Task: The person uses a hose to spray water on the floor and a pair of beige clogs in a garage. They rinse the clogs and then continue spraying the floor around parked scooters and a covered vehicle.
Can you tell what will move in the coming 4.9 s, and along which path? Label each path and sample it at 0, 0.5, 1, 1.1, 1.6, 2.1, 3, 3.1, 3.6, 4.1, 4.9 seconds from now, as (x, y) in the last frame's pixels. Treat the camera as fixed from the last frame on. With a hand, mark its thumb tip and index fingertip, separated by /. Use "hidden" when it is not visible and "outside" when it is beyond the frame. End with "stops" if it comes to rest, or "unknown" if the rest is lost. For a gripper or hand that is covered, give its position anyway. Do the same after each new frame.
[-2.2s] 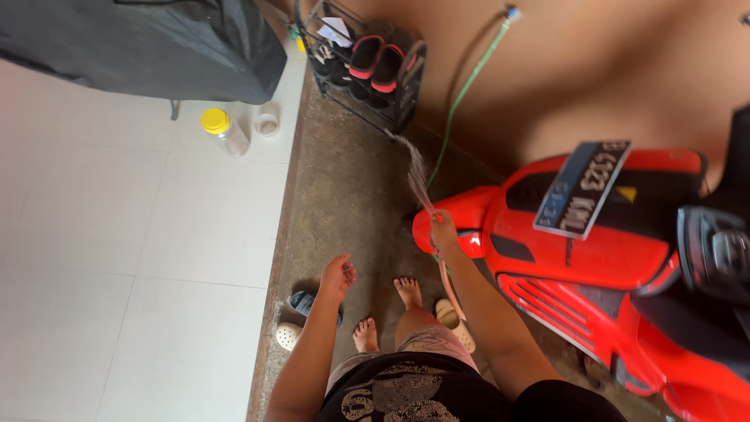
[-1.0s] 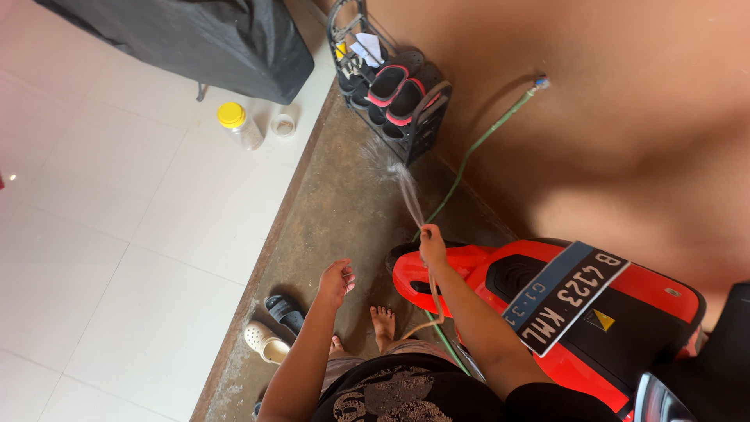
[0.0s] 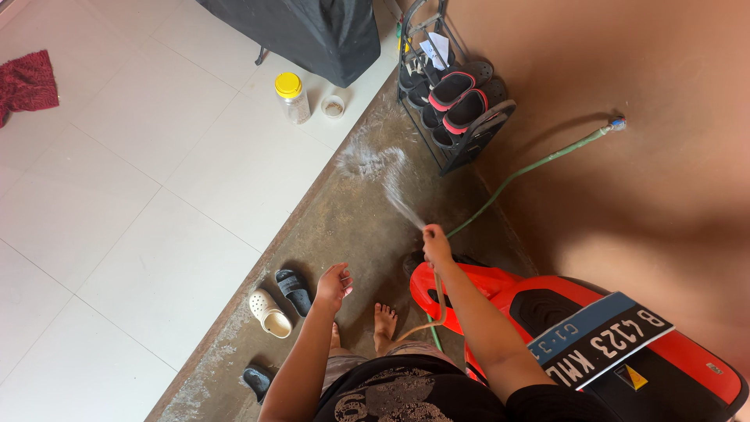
green and tan garden hose: (442, 302) (447, 303) (418, 337) (413, 341) (371, 378) (367, 398) (327, 337) (317, 330) (297, 338) (268, 396) outside
left hand: (344, 265)/(346, 263) (340, 269)/(342, 268) (313, 299)/(317, 296) (305, 305)/(308, 303) (233, 404)/(238, 402) (196, 414)/(202, 404) outside outside outside outside outside
right hand: (425, 231)/(424, 231) (419, 237)/(417, 239) (390, 274)/(390, 274) (383, 283)/(383, 283) (329, 324)/(331, 317) (313, 340)/(313, 330) (246, 347)/(252, 343) (235, 352)/(243, 343) (241, 387)/(247, 375) outside outside

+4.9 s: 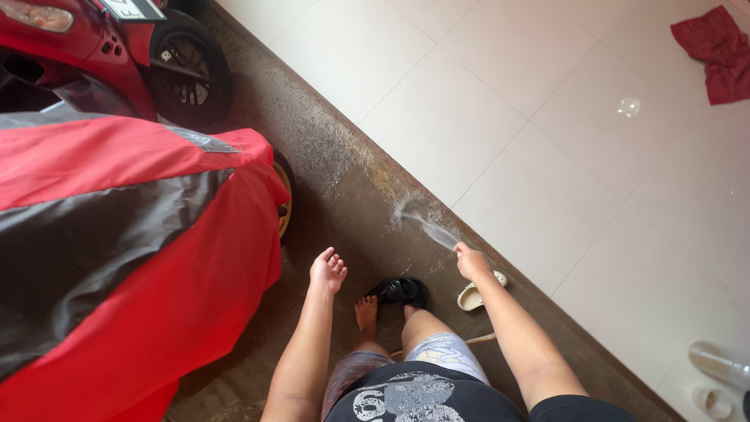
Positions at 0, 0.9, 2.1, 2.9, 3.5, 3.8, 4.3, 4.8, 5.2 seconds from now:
green and tan garden hose: (480, 339) (497, 347) outside outside outside outside outside outside (417, 421)
beige clog: (476, 294) (476, 294) (476, 294) (476, 294) (476, 294) (476, 294) (491, 289) (493, 337) (488, 347)
beige clog: (408, 421) (408, 421) (408, 421) outside (480, 349) (476, 350) (476, 350) (476, 350) (467, 355)
left hand: (329, 249)/(333, 248) (357, 242)/(361, 242) (449, 418)/(447, 418) (399, 419)/outside (462, 356)/(480, 351) (469, 327)/(485, 328) (473, 308)/(496, 317) (465, 330)/(484, 325) (469, 342)/(477, 344)
right hand: (459, 251)/(455, 247) (460, 279)/(446, 272) outside outside (467, 387)/(468, 389) (454, 365)/(457, 367) (452, 377)/(454, 376) (447, 364)/(449, 362) (447, 355)/(448, 351)

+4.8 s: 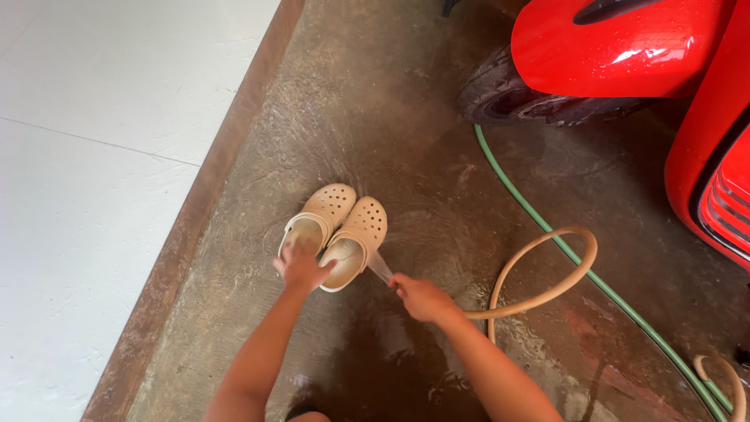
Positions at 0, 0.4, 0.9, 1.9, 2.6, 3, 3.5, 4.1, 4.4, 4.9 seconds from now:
green and tan garden hose: (533, 302) (520, 303) (547, 337) (548, 304) (545, 304) (544, 297) (544, 295) (546, 291) (547, 294) (549, 303)
beige clog: (318, 222) (340, 219) (317, 226) (278, 237) (277, 240) stops
beige clog: (354, 243) (366, 251) (351, 262) (324, 261) (323, 263) stops
left hand: (333, 265)/(310, 240) (350, 245)/(345, 234) (322, 263)/(320, 248) (309, 262)/(298, 250) stops
right hand: (398, 289)/(392, 284) (383, 294)/(377, 293) (458, 239)/(462, 229) (438, 226)/(442, 210) (437, 219)/(438, 211) (430, 224)/(432, 216) (439, 211)/(442, 201) (437, 211)/(439, 203) (438, 217)/(440, 209) (441, 228)/(442, 220)

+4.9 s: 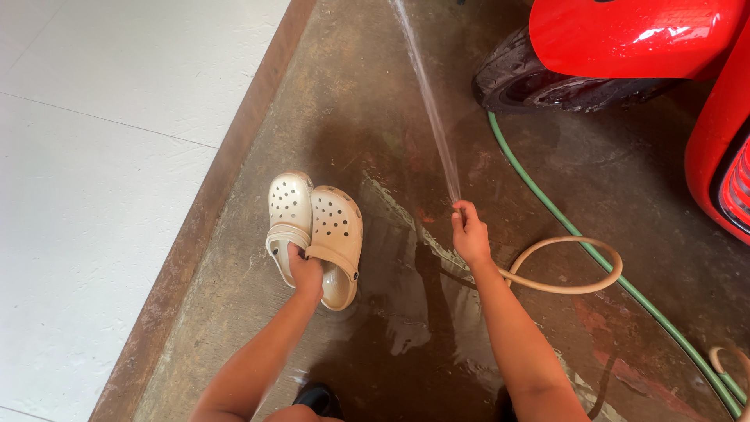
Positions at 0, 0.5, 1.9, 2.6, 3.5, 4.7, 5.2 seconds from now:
green and tan garden hose: (562, 290) (563, 303) (563, 295) (563, 293) (555, 283) (559, 259) (555, 240)
beige clog: (289, 225) (289, 226) (285, 229) (284, 229) (283, 222) (275, 228) (273, 228)
right hand: (455, 215)/(456, 207) (465, 213)/(467, 202) (452, 218)/(451, 212) (457, 208)/(458, 200) (445, 198)/(446, 191) (440, 198)/(439, 193) (430, 218)/(427, 212)

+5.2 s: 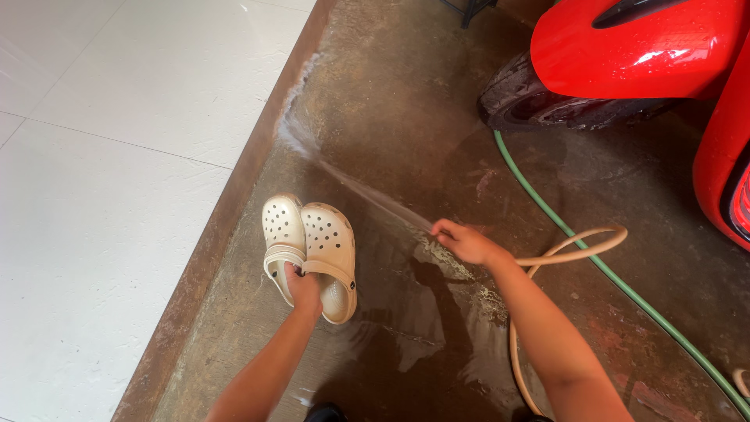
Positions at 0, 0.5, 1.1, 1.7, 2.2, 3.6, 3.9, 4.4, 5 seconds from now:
green and tan garden hose: (565, 257) (588, 280) (576, 249) (564, 235) (561, 262) (469, 167) (483, 50) outside outside
beige clog: (284, 246) (282, 246) (282, 247) (280, 246) (282, 246) (302, 17) outside outside outside
beige clog: (330, 261) (328, 261) (328, 262) (326, 261) (329, 261) (356, 89) outside outside outside
left hand: (317, 264)/(305, 255) (316, 262)/(302, 253) (315, 264)/(303, 256) (314, 263)/(300, 254) (315, 264)/(303, 256) (320, 76)/(317, 76) outside outside outside
right hand: (438, 236)/(434, 229) (488, 209)/(486, 201) (474, 198)/(471, 193) (453, 218)/(450, 215) (437, 272)/(430, 266) (502, 39)/(501, 43) outside outside outside

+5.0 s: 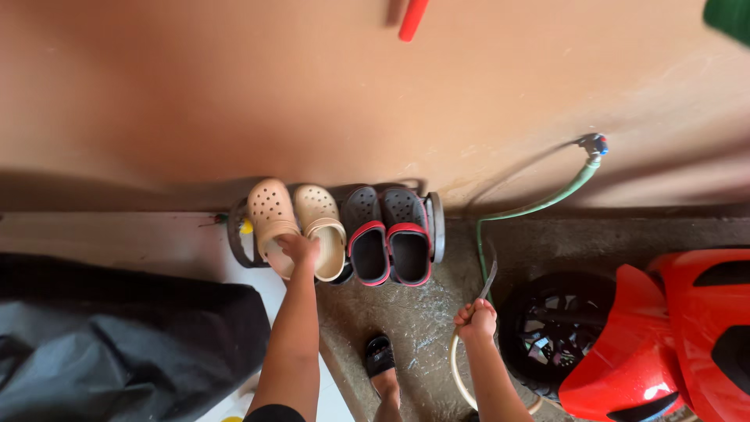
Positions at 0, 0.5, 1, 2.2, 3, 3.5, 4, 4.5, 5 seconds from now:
green and tan garden hose: (455, 366) (476, 383) outside (528, 399) (511, 377) outside outside outside outside
pair of black clogs with red straps: (388, 236) (387, 234) (457, 268) (424, 264) (376, 231) (377, 232) (377, 232) hidden hidden
left hand: (318, 233)/(273, 232) (392, 237)/(376, 234) (476, 291)/(472, 281) (409, 267)/(404, 255) (392, 238)/(358, 235) (474, 323)/(461, 312) outside outside outside
right hand: (478, 298)/(482, 299) (493, 309)/(495, 312) (548, 339)/(547, 338) (538, 315)/(540, 314) (545, 315)/(549, 314) (527, 409)/(527, 409) outside outside outside

